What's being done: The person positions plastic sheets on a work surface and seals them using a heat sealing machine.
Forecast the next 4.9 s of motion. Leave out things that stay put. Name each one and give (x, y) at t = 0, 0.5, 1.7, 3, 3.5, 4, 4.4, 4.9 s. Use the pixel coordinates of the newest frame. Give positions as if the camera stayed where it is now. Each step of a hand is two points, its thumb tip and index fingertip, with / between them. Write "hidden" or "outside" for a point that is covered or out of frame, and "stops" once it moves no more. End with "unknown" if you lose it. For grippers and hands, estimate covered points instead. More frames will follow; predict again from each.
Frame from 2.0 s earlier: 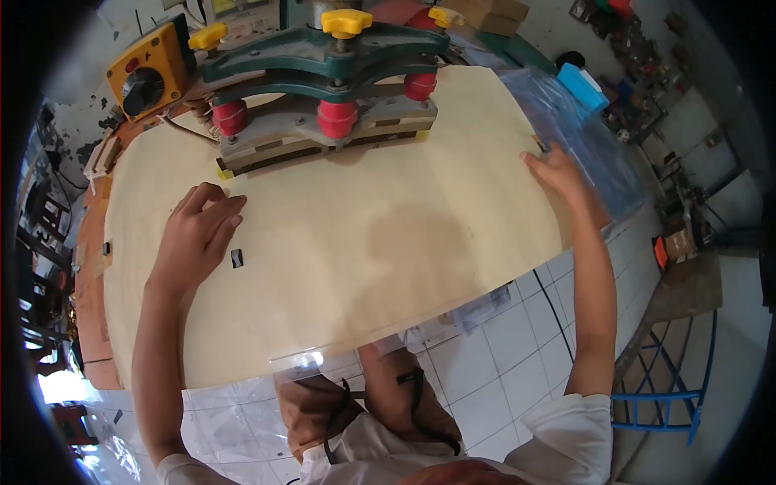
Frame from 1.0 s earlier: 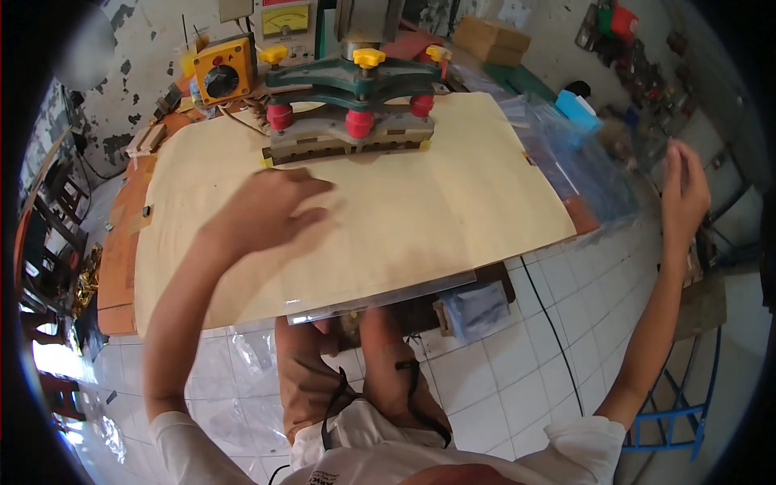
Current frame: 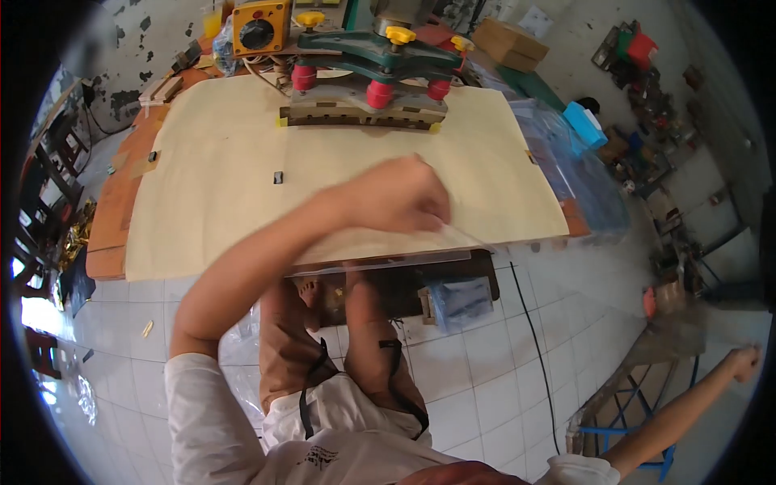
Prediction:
long clear plastic sheet: (600, 295) (444, 178) (424, 180) (424, 185) (418, 186) (388, 188) (373, 192) (354, 213)
left hand: (435, 225)/(441, 219) (204, 167)/(207, 161) (180, 156)/(199, 156) (197, 177)/(209, 173) (188, 171)/(200, 168) (172, 167)/(180, 165) (140, 177)/(145, 172) (93, 202)/(95, 195)

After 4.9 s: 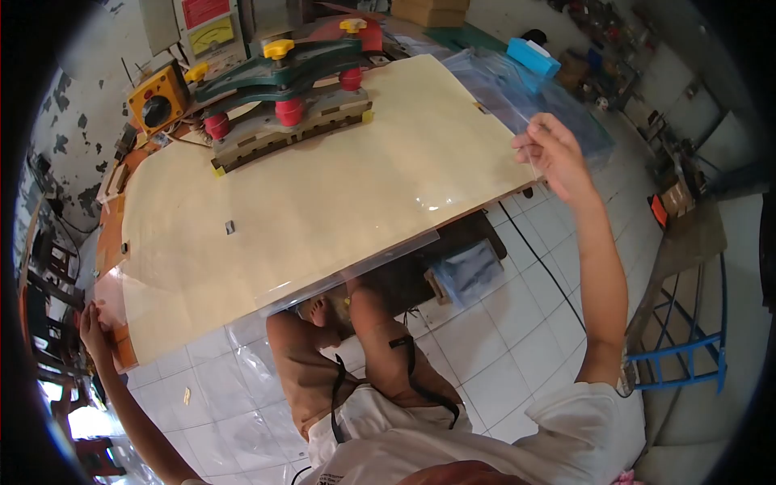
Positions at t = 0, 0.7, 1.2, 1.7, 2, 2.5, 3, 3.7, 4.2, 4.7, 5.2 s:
long clear plastic sheet: (303, 236) (282, 231) (267, 231) (273, 232) (284, 233) (331, 226) (336, 215) (310, 214) (302, 215) (288, 213) (281, 224)
left hand: (91, 307)/(91, 300) (90, 305)/(90, 300) (92, 307)/(92, 302) (92, 307)/(92, 302) (99, 305)/(97, 295) (148, 300)/(150, 273) (145, 279)/(149, 274) (120, 267)/(135, 267) (120, 267)/(132, 265) (115, 269)/(123, 264) (95, 276)/(98, 270)
right hand: (531, 127)/(526, 125) (486, 148)/(479, 141) (448, 160)/(448, 151) (469, 157)/(460, 145) (500, 148)/(492, 143) (595, 145)/(590, 139) (604, 143)/(600, 138) (585, 128)/(581, 125) (581, 128)/(578, 127) (582, 130)/(575, 126) (559, 127)/(555, 127)

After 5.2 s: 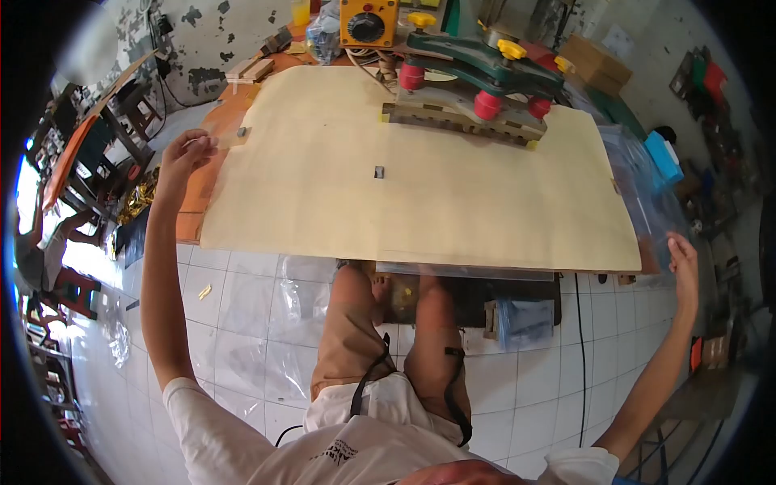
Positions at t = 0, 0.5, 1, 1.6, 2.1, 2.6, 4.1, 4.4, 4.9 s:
long clear plastic sheet: (455, 200) (435, 196) (431, 200) (429, 193) (433, 192) (436, 194) (419, 182) (436, 194) (421, 184)
left hand: (203, 138)/(208, 135) (184, 150)/(196, 145) (218, 160)/(217, 151) (214, 143)/(221, 137) (221, 134)/(226, 130) (226, 139)/(226, 139) (293, 139)/(274, 124) unknown
right hand: (673, 238)/(669, 236) (692, 232)/(675, 225) (654, 227)/(653, 220) (628, 208)/(626, 203) (610, 195)/(609, 190) (609, 194)/(608, 190) (593, 182)/(605, 179) stops

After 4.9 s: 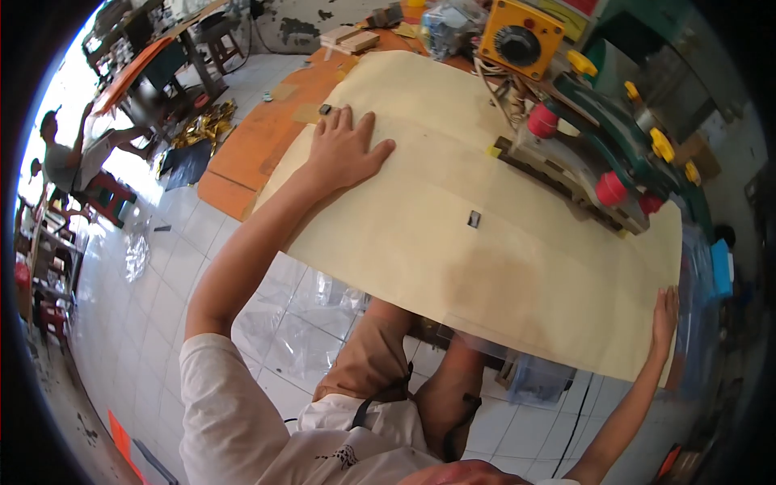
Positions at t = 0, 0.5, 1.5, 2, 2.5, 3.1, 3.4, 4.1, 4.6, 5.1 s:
long clear plastic sheet: (507, 236) (536, 265) (536, 254) (535, 243) (526, 245) (525, 243) (530, 246) (526, 254) (538, 256) (559, 251)
left hand: (385, 144)/(364, 115) (388, 142)/(373, 111) (499, 216)/(519, 192) (496, 225)/(514, 194) stops
right hand: (661, 290)/(671, 286) (662, 300)/(671, 297) (615, 271)/(623, 245) unknown

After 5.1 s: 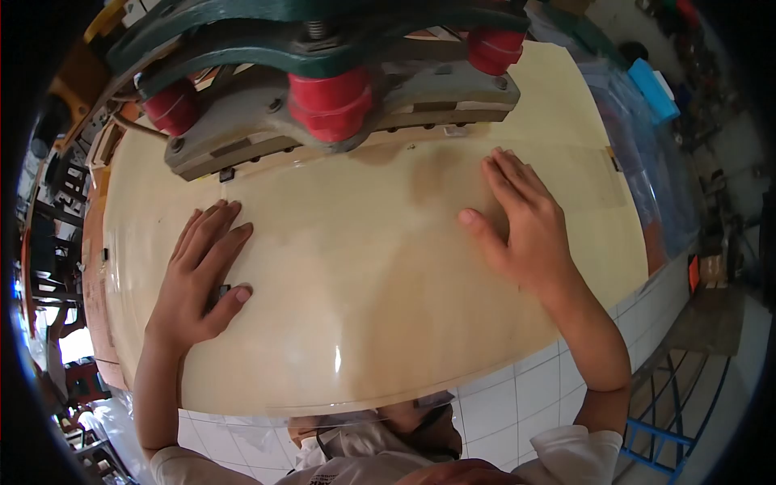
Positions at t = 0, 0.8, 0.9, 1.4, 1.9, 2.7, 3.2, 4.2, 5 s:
long clear plastic sheet: (346, 261) (350, 257) (348, 259) (353, 261) (328, 276) (298, 272) (303, 275) (309, 270) (325, 273)
left hand: (245, 292)/(244, 230) (246, 290)/(245, 229) (246, 291)/(244, 229) (247, 293)/(243, 230) (240, 295)/(237, 232) (229, 299)/(220, 247) (230, 296)/(222, 238) (234, 291)/(232, 232) (237, 289)/(238, 230)
right hand: (470, 213)/(494, 164) (469, 208)/(494, 155) (470, 206)/(494, 155) (472, 214)/(489, 167) (470, 217)/(484, 168) (462, 212)/(470, 165) (462, 212)/(471, 164) (463, 209)/(472, 162) (467, 211)/(479, 164)

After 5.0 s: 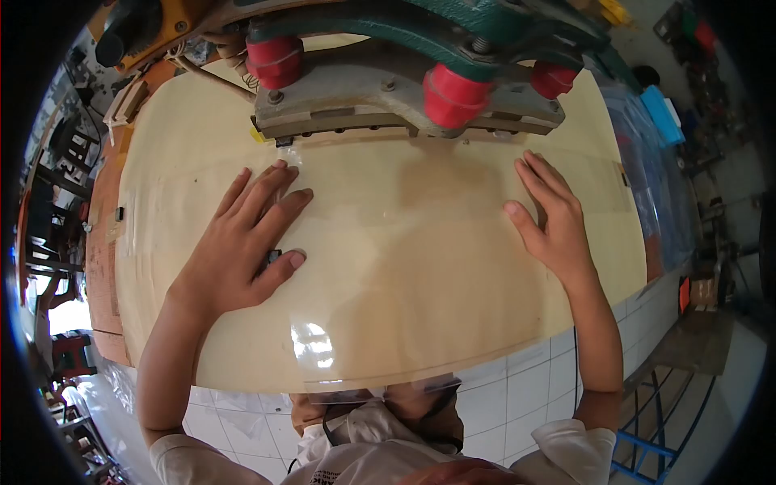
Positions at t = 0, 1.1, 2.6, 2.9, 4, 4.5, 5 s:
long clear plastic sheet: (388, 245) (377, 251) (370, 294) stops
left hand: (295, 255)/(304, 194) (293, 260)/(299, 197) (138, 324)/(141, 321) stops
right hand: (512, 204)/(523, 166) (512, 205)/(523, 167) (652, 239)/(642, 257) (653, 246)/(641, 265) stops

